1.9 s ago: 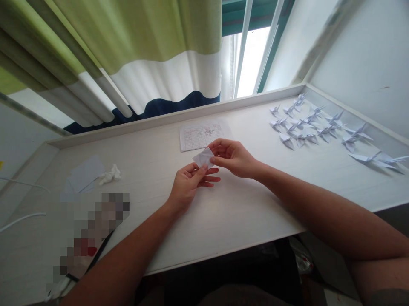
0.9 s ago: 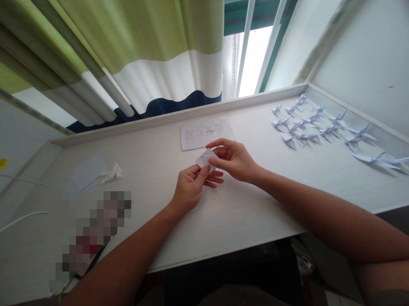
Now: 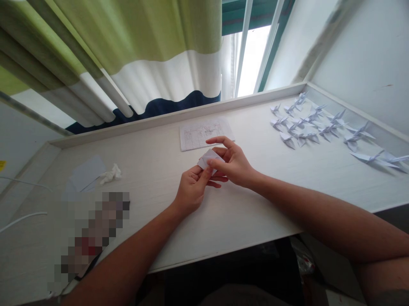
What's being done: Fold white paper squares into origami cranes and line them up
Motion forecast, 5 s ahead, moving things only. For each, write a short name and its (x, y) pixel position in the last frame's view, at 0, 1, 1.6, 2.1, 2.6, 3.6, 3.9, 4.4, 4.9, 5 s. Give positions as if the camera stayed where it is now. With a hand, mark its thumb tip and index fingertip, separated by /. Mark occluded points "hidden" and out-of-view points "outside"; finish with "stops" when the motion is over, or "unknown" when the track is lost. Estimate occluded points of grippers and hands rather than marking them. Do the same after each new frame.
left hand: (217, 164)/(220, 168) (221, 167)/(223, 170) (212, 162)/(216, 163) (212, 163)/(215, 162) (215, 163)/(217, 164) (212, 163)/(215, 169) (213, 163)/(215, 169) (215, 165)/(215, 170) (213, 163)/(213, 173) (213, 163)/(213, 173)
right hand: (207, 163)/(206, 144) (207, 161)/(209, 144) (204, 156)/(208, 154) (204, 155)/(208, 156) (205, 153)/(213, 162) (207, 155)/(207, 156) (207, 154)/(207, 156) (206, 155)/(208, 156) (205, 155)/(210, 150) (206, 154)/(210, 149)

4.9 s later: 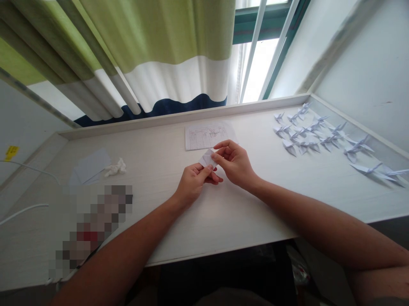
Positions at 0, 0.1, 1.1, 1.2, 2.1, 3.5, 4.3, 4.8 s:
small folded white paper square: (207, 159) (207, 159) (207, 156) (206, 155) (208, 158) (205, 159) (206, 158) (210, 169)
left hand: (218, 163)/(216, 173) (218, 163)/(216, 173) (214, 160)/(214, 170) (212, 159)/(213, 170) (217, 165)/(220, 170) (207, 158)/(203, 163) (205, 154)/(208, 159) (208, 171)/(206, 174)
right hand: (210, 155)/(215, 150) (211, 154)/(215, 150) (205, 161)/(211, 169) (207, 162)/(211, 170) (206, 163)/(213, 168) (207, 157)/(216, 168) (208, 156)/(216, 160) (212, 165)/(210, 164)

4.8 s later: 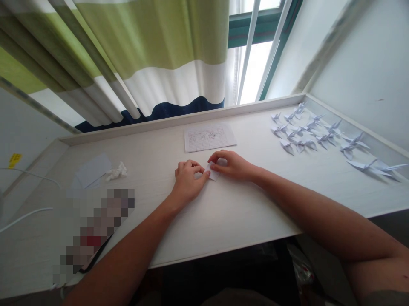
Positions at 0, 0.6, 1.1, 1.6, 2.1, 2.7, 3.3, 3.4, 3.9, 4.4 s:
small folded white paper square: (210, 171) (212, 173) (208, 165) (213, 162) (212, 156) stops
left hand: (208, 172)/(207, 176) (206, 174)/(207, 177) (204, 165)/(201, 168) (211, 164)/(207, 164) (212, 163)/(208, 163) (211, 161)/(210, 163) (213, 164)/(211, 162) (214, 164)/(211, 162) (216, 167)/(211, 163) (216, 167)/(213, 163)
right hand: (212, 167)/(210, 166) (216, 167)/(214, 171) (211, 160)/(213, 156) (211, 161)/(211, 156) (208, 162)/(207, 151) (208, 163)/(209, 149) (208, 163)/(210, 148) (208, 163)/(210, 149) (208, 164)/(211, 151) (208, 164)/(212, 152)

